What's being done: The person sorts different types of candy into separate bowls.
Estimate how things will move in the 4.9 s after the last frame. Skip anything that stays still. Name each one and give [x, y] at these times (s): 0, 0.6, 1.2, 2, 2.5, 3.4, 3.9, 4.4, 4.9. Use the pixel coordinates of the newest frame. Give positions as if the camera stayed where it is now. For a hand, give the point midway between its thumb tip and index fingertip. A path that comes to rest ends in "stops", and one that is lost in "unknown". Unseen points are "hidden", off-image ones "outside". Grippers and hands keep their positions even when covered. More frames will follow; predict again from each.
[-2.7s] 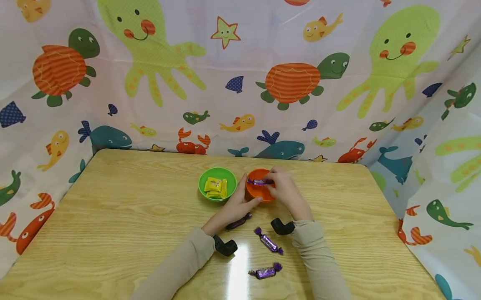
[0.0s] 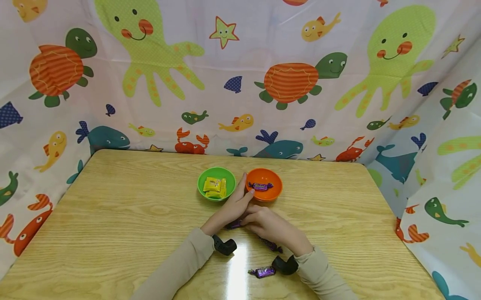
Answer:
purple wrapped candy: [237, 223] [241, 229] [261, 210] [261, 189] stops
right hand: [244, 226] [248, 228] [268, 211] [267, 189] [263, 191] [261, 187] [269, 197] [272, 233] [271, 238]

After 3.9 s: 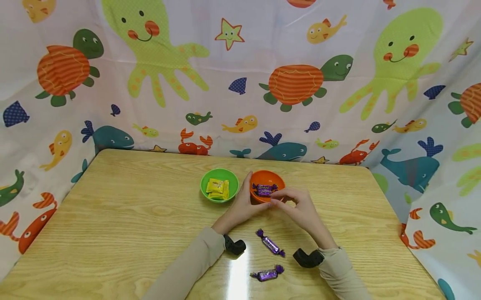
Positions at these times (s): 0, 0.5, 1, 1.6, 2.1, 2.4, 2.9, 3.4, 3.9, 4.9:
purple wrapped candy: [271, 244] [271, 244] [269, 240] [270, 238] [273, 207] [269, 185] stops
right hand: [273, 199] [275, 236] [274, 240] [275, 238] [280, 209] [275, 187] [269, 184] [269, 186] [269, 188] [269, 270]

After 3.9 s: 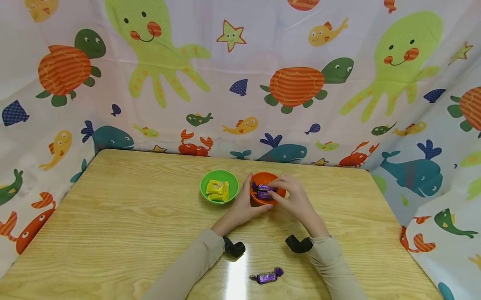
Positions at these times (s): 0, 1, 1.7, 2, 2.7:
purple wrapped candy: [267, 277] [267, 277] [267, 276] [265, 269] [271, 201]
right hand: [270, 190] [269, 272] [269, 275] [269, 268] [272, 203]

